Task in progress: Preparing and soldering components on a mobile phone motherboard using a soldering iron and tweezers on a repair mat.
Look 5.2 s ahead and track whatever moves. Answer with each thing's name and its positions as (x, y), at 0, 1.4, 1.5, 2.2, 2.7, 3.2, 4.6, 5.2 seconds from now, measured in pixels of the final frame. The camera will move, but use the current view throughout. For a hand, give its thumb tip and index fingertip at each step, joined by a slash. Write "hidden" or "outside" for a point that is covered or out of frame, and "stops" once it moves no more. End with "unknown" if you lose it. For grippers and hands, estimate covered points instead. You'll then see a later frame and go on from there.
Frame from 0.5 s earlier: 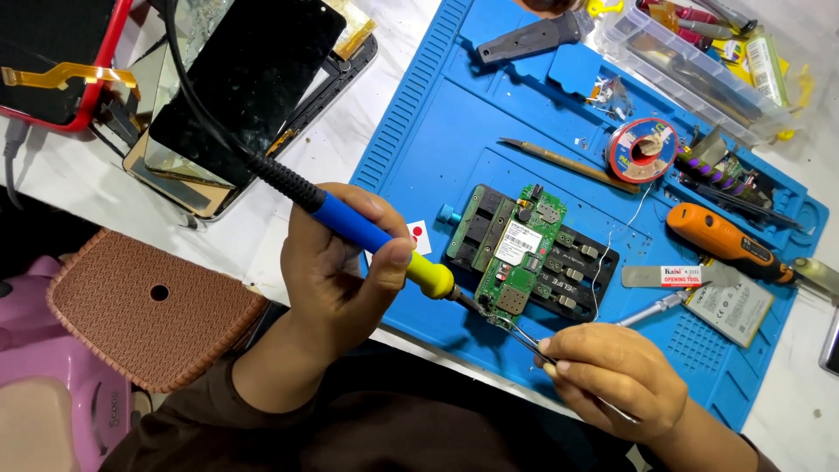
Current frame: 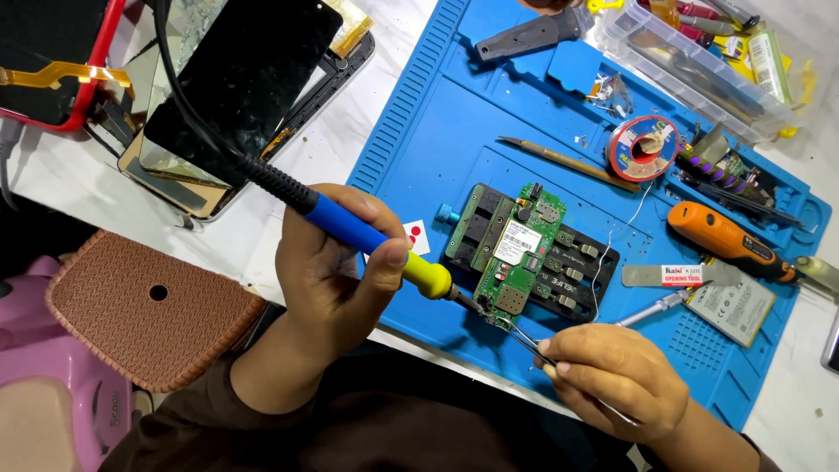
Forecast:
blue and yellow soldering iron: (345, 224) (329, 214) (332, 217) (342, 220) stops
left hand: (396, 241)/(370, 218) (378, 228)/(356, 218) (380, 229)/(355, 217) (387, 235)/(369, 220) stops

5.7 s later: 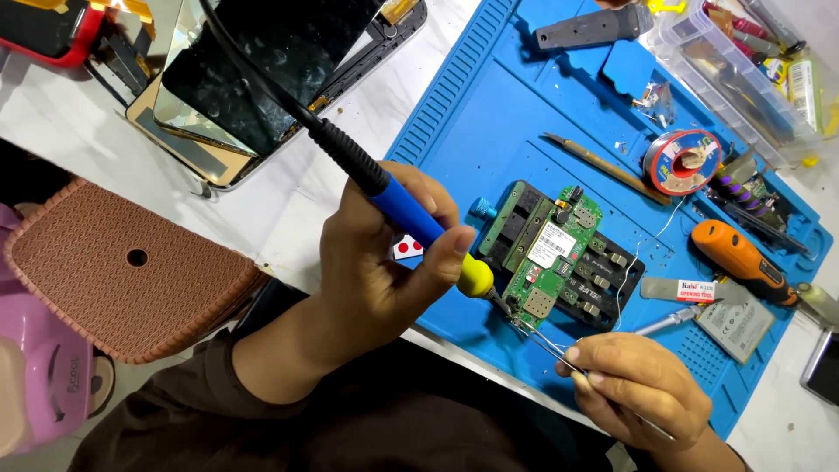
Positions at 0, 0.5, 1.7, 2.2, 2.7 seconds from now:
curved metal tweezers: (595, 380) (594, 379) (602, 384) (561, 383) (554, 383)
left hand: (461, 233)/(431, 213) (478, 237)/(445, 219) (465, 249)/(445, 199) (454, 245)/(428, 198) (453, 244)/(428, 198)
right hand: (574, 383)/(594, 378) (573, 378)/(592, 375) (581, 386)/(602, 384) (562, 391)/(555, 381) (556, 390)/(548, 380)

